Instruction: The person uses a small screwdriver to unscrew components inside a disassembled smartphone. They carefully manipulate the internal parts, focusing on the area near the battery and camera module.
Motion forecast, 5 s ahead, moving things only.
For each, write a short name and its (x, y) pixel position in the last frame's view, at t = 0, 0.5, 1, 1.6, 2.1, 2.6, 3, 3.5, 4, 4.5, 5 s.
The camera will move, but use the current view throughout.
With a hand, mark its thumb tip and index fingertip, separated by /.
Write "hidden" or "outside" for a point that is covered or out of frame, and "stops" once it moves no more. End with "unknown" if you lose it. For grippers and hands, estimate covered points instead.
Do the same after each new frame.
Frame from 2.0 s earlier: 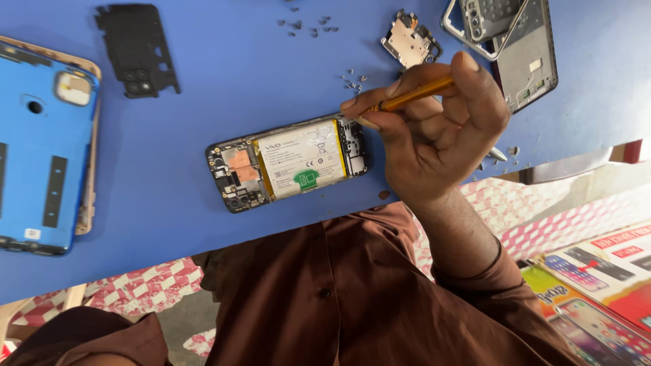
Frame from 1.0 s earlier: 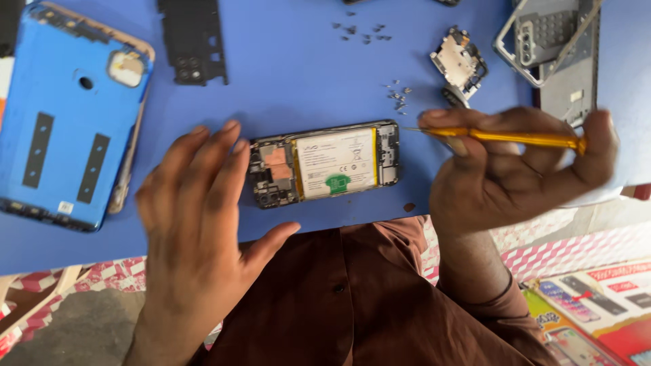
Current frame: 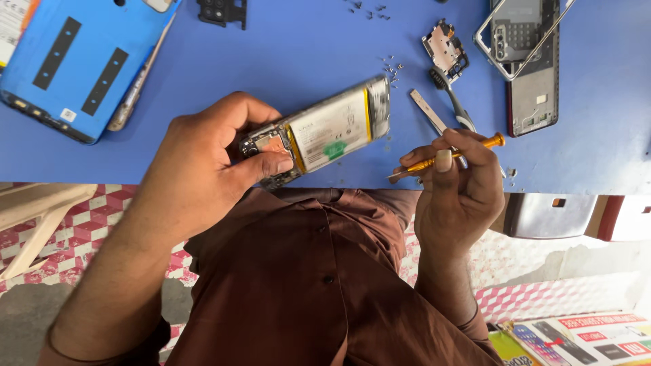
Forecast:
opened smartphone with exposed battery: (313, 133) (371, 144) (362, 134) (350, 63) (372, 74) (348, 80) (345, 69) (346, 65) (343, 64) (341, 60) (351, 60)
small gold screwdriver: (448, 158) (416, 159) (407, 86) (591, 91) (498, 132) (414, 152) (397, 132) (407, 129) (407, 128) (407, 124) (402, 124)
left hand: (289, 159)/(274, 130) (355, 214)/(342, 176) (301, 83)/(348, 106) (246, 44)/(293, 60) (292, 101)/(315, 80) (291, 133)/(301, 95) (291, 109)/(312, 84) (292, 100)/(317, 71) (288, 105)/(314, 80) (289, 105)/(316, 82) (293, 102)/(313, 75)
right hand: (444, 153)/(445, 142) (414, 125)/(395, 132) (381, 110)/(385, 112) (612, 96)/(586, 90) (461, 157)/(566, 95) (378, 143)/(497, 135) (366, 129)/(460, 104) (379, 118)/(482, 101) (380, 121)/(493, 102) (377, 119)/(493, 96) (371, 113)/(481, 94)

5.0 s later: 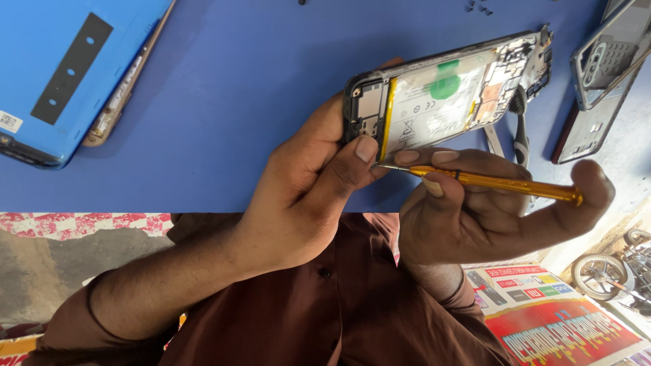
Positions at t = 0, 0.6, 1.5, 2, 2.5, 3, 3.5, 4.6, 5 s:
opened smartphone with exposed battery: (444, 98) (442, 100) (429, 97) (432, 99) (422, 99) (428, 102) (431, 101) (421, 97) (421, 98)
small gold screwdriver: (482, 182) (469, 195) (488, 182) (480, 187) (486, 183) (478, 186) (474, 195) (473, 202) (459, 200)
left hand: (366, 146)/(387, 104) (355, 138)/(385, 107) (364, 137)/(389, 102) (372, 136)/(395, 105) (376, 136)/(397, 107) (373, 139)/(393, 113) (375, 140)/(392, 105) (370, 136)/(378, 106) (366, 137)/(376, 109)
right hand: (448, 163)/(589, 175) (444, 172)/(551, 205) (616, 193)/(452, 160) (470, 215)/(555, 183) (454, 174)/(606, 203) (468, 155)/(612, 198) (443, 180)/(452, 166) (451, 189)/(538, 214) (436, 153)/(432, 139)

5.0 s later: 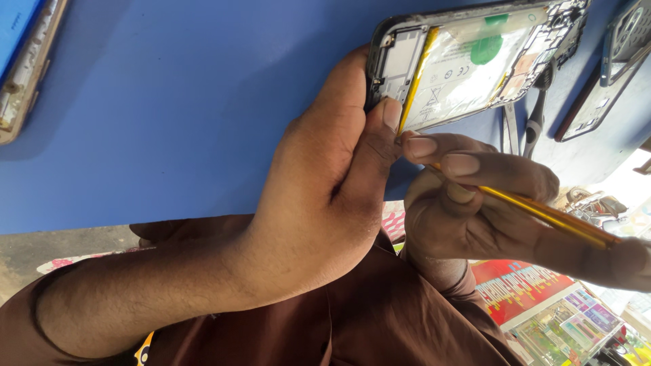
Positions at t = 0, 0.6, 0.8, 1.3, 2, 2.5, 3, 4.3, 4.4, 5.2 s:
opened smartphone with exposed battery: (481, 64) (485, 64) (483, 61) (483, 62) (483, 48) stops
small gold screwdriver: (507, 198) (523, 187) (517, 194) (515, 195) (516, 195) (512, 195) (496, 223) (515, 198) (515, 195) (501, 210)
left hand: (397, 116)/(411, 78) (401, 122)/(424, 70) (412, 103)/(431, 53) (399, 113)/(422, 70) (399, 112)/(402, 64) (393, 106)/(403, 53) (397, 103)/(422, 41) (396, 120)/(419, 73) (402, 114)/(420, 67) (402, 110)/(425, 58)
right hand: (477, 138)/(474, 121) (497, 169)/(499, 149) (491, 157)/(491, 139) (485, 167)/(480, 155) (490, 167)/(535, 165) (473, 184)/(483, 177) (443, 160)/(476, 125) (489, 196)/(617, 216) (486, 190)/(607, 215) (496, 173)/(520, 146)

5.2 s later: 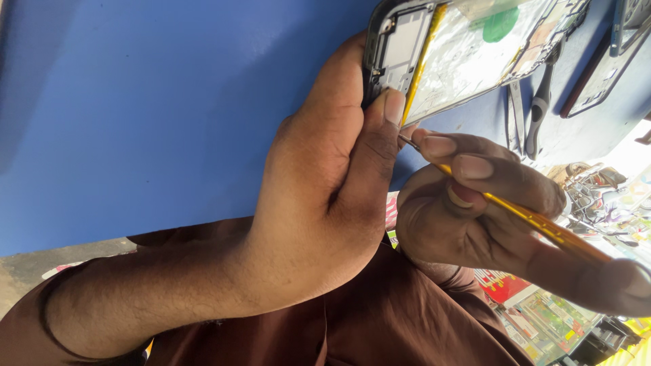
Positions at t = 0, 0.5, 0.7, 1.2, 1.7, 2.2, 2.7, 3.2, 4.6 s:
opened smartphone with exposed battery: (484, 46) (492, 47) (490, 45) (490, 47) (489, 51) (488, 57) (487, 59) (491, 60) (475, 57)
small gold screwdriver: (506, 205) (518, 192) (517, 197) (513, 206) (506, 227) (524, 192) (514, 205) (520, 210) (541, 173)
left hand: (400, 110)/(422, 52) (407, 102)/(431, 41) (393, 117)/(417, 54) (400, 113)/(422, 47) (394, 114)/(416, 56) (396, 121)/(419, 71) (401, 110)/(422, 65) (401, 116)/(427, 64) (400, 128)/(420, 68)
right hand: (499, 168)/(524, 140) (479, 201)/(595, 228) (492, 206)/outside (492, 187)/(494, 158) (464, 178)/(522, 169) (497, 177)/outside (470, 159)/(491, 140) (489, 170)/(499, 146) (486, 155)/outside

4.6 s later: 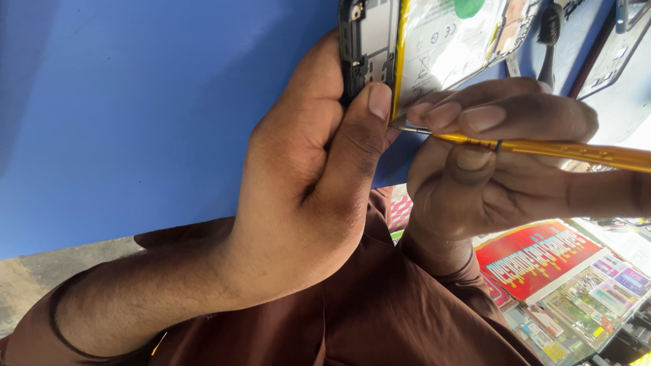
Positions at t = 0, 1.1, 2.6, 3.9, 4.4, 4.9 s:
opened smartphone with exposed battery: (456, 28) (459, 22) (450, 60) (455, 53) (455, 55) (472, 71)
small gold screwdriver: (537, 148) (519, 170) (511, 175) (564, 98) (554, 101) (533, 158)
left hand: (382, 109)/(401, 46) (383, 95)/(399, 19) (372, 110)/(383, 87) (384, 100)/(404, 58) (403, 91)/(415, 45) (370, 136)/(380, 71)
right hand: (477, 132)/outside (477, 129)/(489, 122) (449, 131)/(463, 105) (555, 108)/(561, 91) (547, 116)/(538, 98) (543, 176)/(522, 151)

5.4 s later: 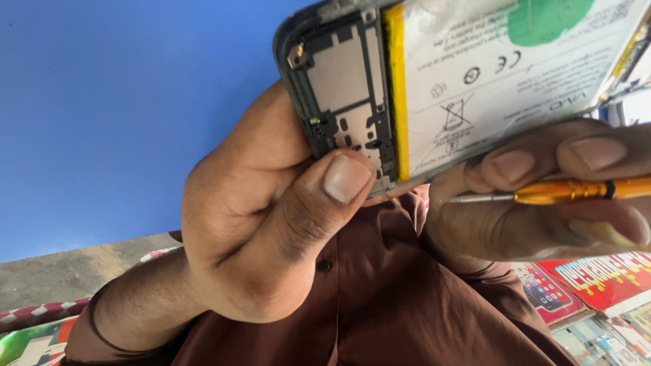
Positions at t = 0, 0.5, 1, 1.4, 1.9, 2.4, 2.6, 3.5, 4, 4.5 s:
opened smartphone with exposed battery: (514, 61) (531, 71) (530, 51) (524, 50) (503, 17) (506, 15) (512, 5) outside outside outside
small gold screwdriver: (615, 189) (606, 211) (594, 227) (566, 243) (564, 207) (575, 185) (565, 197) (561, 213) (572, 212) (552, 210)
left hand: (343, 168)/(380, 95) (356, 187)/(398, 126) (364, 190)/(421, 109) (362, 186)/(413, 113) (343, 138)/(398, 94) (343, 133)/(406, 85) (341, 130)/(401, 67) (348, 147)/(401, 91) (351, 151)/(397, 101) (338, 107)/(393, 34)
right hand: (613, 200)/(595, 156) (607, 234)/(565, 202) (592, 222)/(561, 180) (573, 239)/(552, 188) (560, 220)/(546, 157) (641, 184)/outside (559, 207)/outside (556, 228)/(639, 189) (534, 210)/(602, 164) (457, 155)/(518, 127)

